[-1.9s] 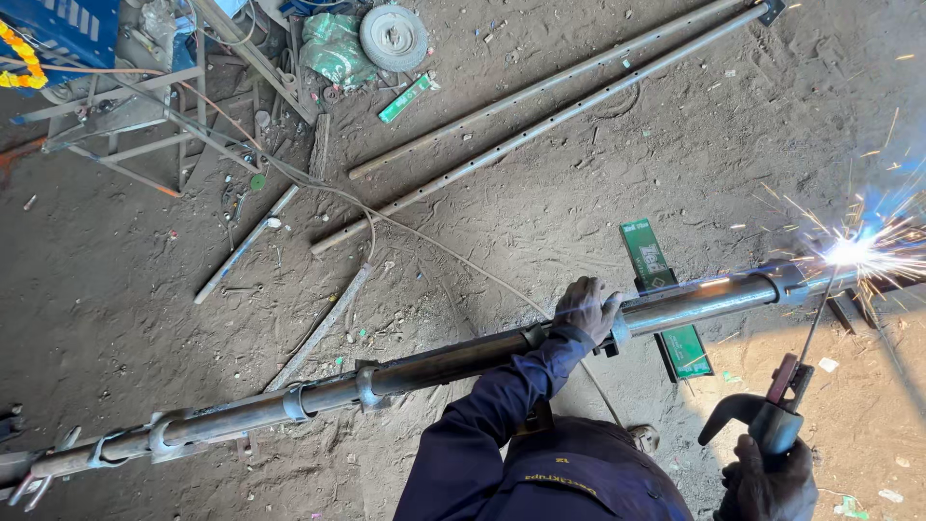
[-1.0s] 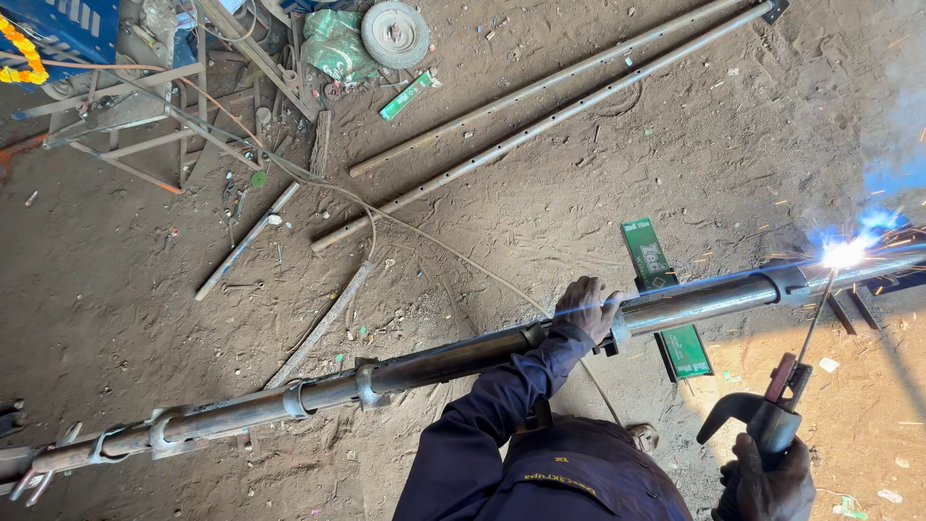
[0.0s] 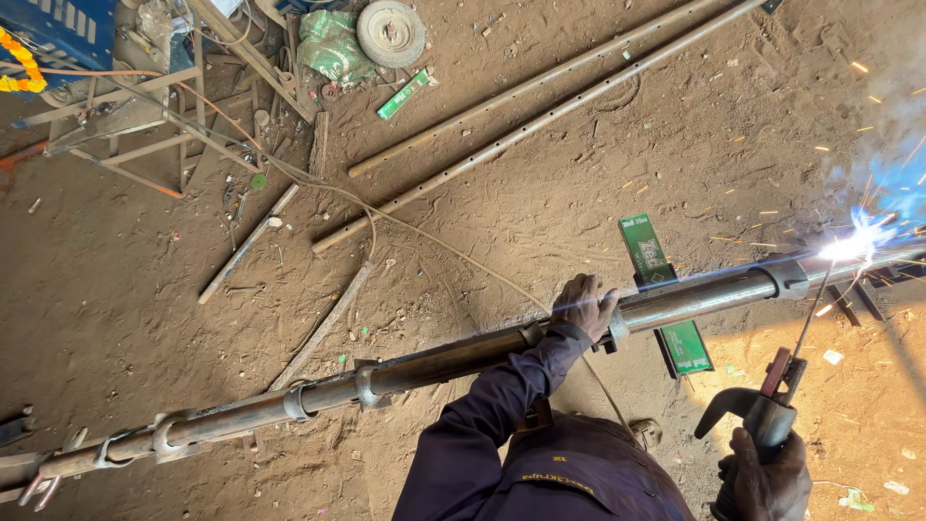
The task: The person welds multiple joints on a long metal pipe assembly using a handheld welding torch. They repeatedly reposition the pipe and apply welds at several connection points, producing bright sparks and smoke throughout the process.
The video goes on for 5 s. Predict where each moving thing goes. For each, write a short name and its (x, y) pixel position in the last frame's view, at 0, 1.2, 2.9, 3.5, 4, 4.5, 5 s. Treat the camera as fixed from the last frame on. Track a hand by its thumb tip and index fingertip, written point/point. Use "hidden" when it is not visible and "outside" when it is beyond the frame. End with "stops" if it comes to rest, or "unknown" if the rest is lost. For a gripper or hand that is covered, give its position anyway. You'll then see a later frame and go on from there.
welding electrode holder: (768, 412) (758, 419) (781, 504) outside (789, 515) (737, 501) (727, 489)
long steel pipe with collars: (463, 357) (497, 349) outside outside (749, 353) (613, 333) (623, 352)
welding cable: (600, 386) (600, 386) (674, 421) (676, 411) (631, 382) (638, 396) (632, 379)
right hand: (738, 433)/(759, 434) (730, 434)/(751, 432) (766, 510)/(777, 517) outside (764, 513)/outside (718, 504)/(732, 513) (709, 493)/(726, 509)

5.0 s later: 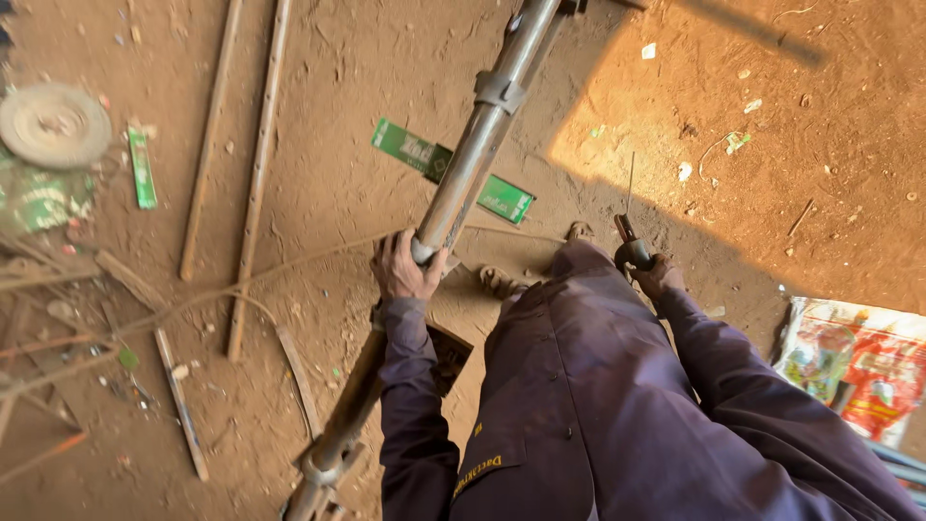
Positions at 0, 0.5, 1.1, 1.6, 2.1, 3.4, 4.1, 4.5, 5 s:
welding electrode holder: (632, 250) (638, 236) (686, 213) (794, 186) (716, 233) (658, 262) stops
long steel pipe with collars: (368, 373) (469, 339) (656, 247) (459, 364) (405, 391) (418, 374) (423, 366) stops
welding cable: (521, 234) (543, 229) (578, 224) (577, 237) (572, 249) (544, 238) stops
right hand: (623, 267)/(643, 262) (634, 256)/(648, 247) (683, 224)/(692, 211) (823, 199)/(793, 189) (728, 283)/(708, 213) (672, 313)/(657, 232) stops

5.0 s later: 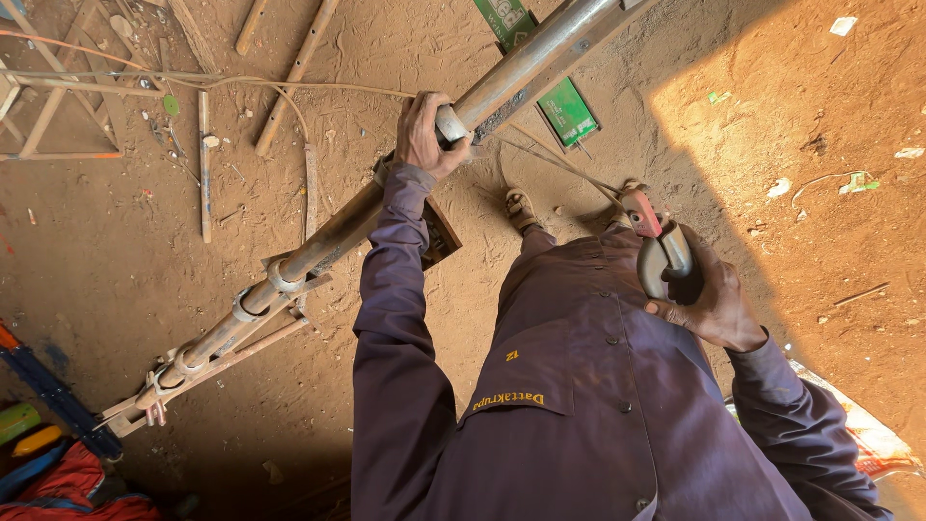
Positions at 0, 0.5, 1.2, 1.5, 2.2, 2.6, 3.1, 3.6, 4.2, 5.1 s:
welding electrode holder: (666, 255) (663, 254) (653, 248) (646, 242) (646, 239) (652, 237) (696, 240) (662, 237) (651, 236) (645, 236)
welding cable: (576, 174) (576, 173) (577, 172) (577, 172) (584, 174) (582, 170) (593, 176) (566, 178) (554, 181) (552, 181)
left hand: (463, 137)/(446, 100) (463, 136)/(447, 100) (468, 135)/(447, 98) (464, 136)/(450, 98) (460, 130)/(447, 95) (460, 134)/(441, 95) (468, 134)/(451, 97) (395, 122)/(381, 120) (375, 146)/(360, 149) (374, 147)/(360, 152)
right hand: (646, 309)/(682, 227) (645, 309)/(679, 224) (641, 301)/(659, 224) (634, 297)/(660, 218) (630, 294)/(653, 216) (631, 294)/(664, 210) (672, 300)/(715, 212) (646, 289)/(679, 202) (637, 292)/(667, 198) (631, 277)/(665, 197)

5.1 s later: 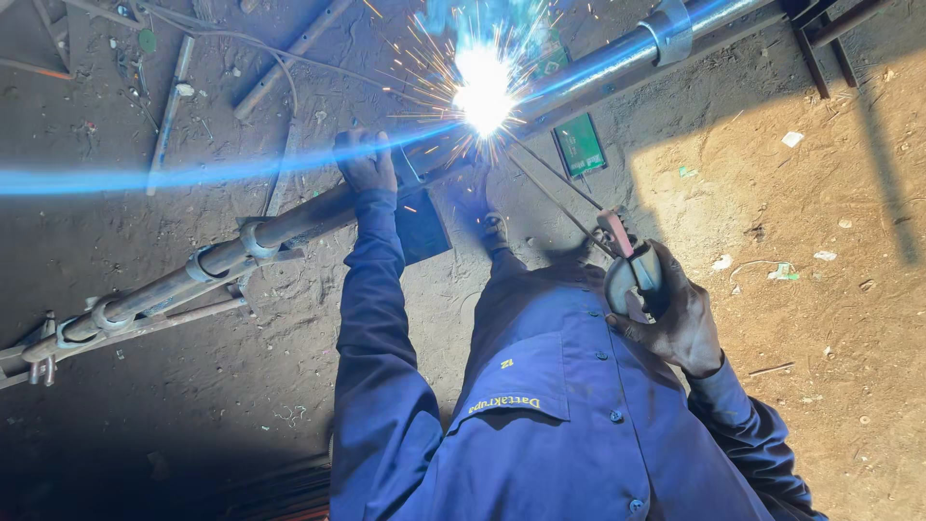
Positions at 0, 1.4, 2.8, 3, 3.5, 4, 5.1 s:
welding electrode holder: (632, 272) (629, 271) (683, 266) (700, 266) (740, 196) (688, 89) outside
long steel pipe with collars: (327, 211) (327, 210) (327, 209) (332, 210) (335, 208) (341, 201) (362, 188)
welding cable: (557, 204) (556, 203) (585, 218) (597, 222) (598, 209) (560, 163) (757, 72)
left hand: (384, 133)/(368, 134) (386, 138)/(369, 137) (366, 152)/(353, 153) (365, 163)/(357, 167) (373, 163)/(362, 168) (383, 177)/(377, 178) (674, 167)/(659, 152)
right hand: (613, 308)/(656, 240) (607, 318)/(647, 241) (648, 312)/(696, 237) (668, 314)/(709, 240) (710, 259)/(741, 168) (665, 177)/(685, 65) outside

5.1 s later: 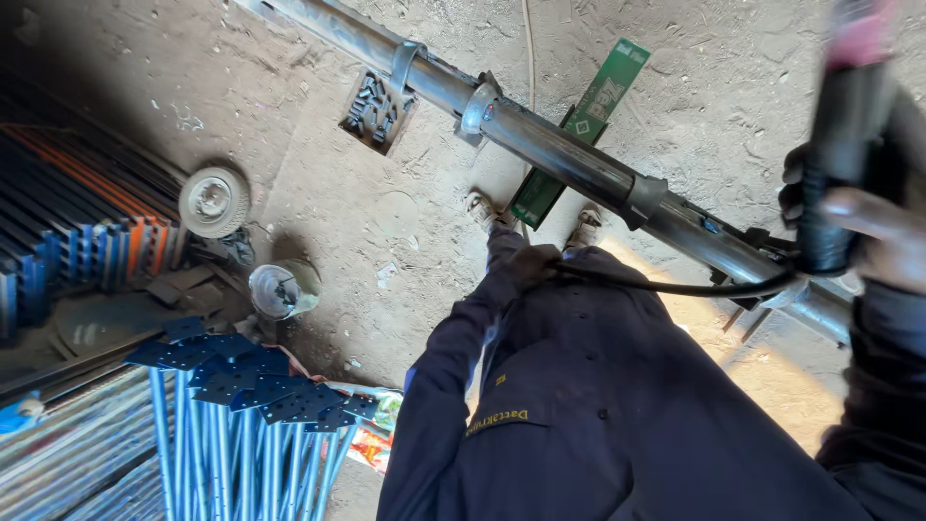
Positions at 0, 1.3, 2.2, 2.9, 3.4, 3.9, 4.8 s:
welding electrode holder: (846, 137) (724, 145) (716, 143) (715, 143) (739, 135) (617, 119) (629, 99)
welding cable: (637, 285) (615, 299) (613, 298) (612, 297) (601, 292) (469, 234) (414, 231)
left hand: (565, 274)/(570, 256) (539, 289)/(538, 274) (537, 290)/(538, 276) (537, 290)/(538, 275) (529, 271)/(534, 258) (459, 222)/(458, 209) unknown
right hand: (823, 201)/(837, 111) (717, 184)/(720, 124) (712, 185)/(710, 125) (710, 186)/(709, 130) (730, 178)/(738, 124) (591, 159)/(637, 96) (607, 132)/(648, 94)

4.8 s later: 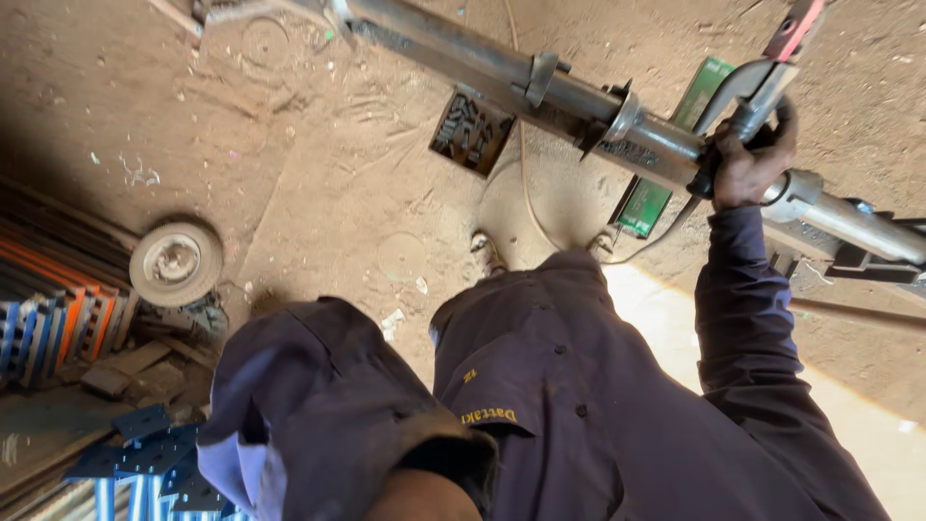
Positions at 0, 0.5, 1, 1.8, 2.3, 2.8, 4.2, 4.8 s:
welding electrode holder: (752, 104) (749, 98) (741, 100) (716, 92) (722, 85) (722, 87) (710, 110) (709, 107)
long steel pipe with collars: (463, 51) (461, 48) (457, 46) (454, 48) (450, 42) (454, 44) (419, 48) (414, 31)
welding cable: (557, 246) (546, 233) (589, 210) (589, 210) (589, 210) (589, 210) (541, 151) (542, 151)
right hand: (728, 136)/(773, 98) (720, 129)/(748, 101) (719, 131)/(739, 103) (697, 124)/(722, 105) (697, 119)/(722, 102) (699, 119)/(717, 109) (687, 140)/(703, 152) (685, 136)/(706, 146)

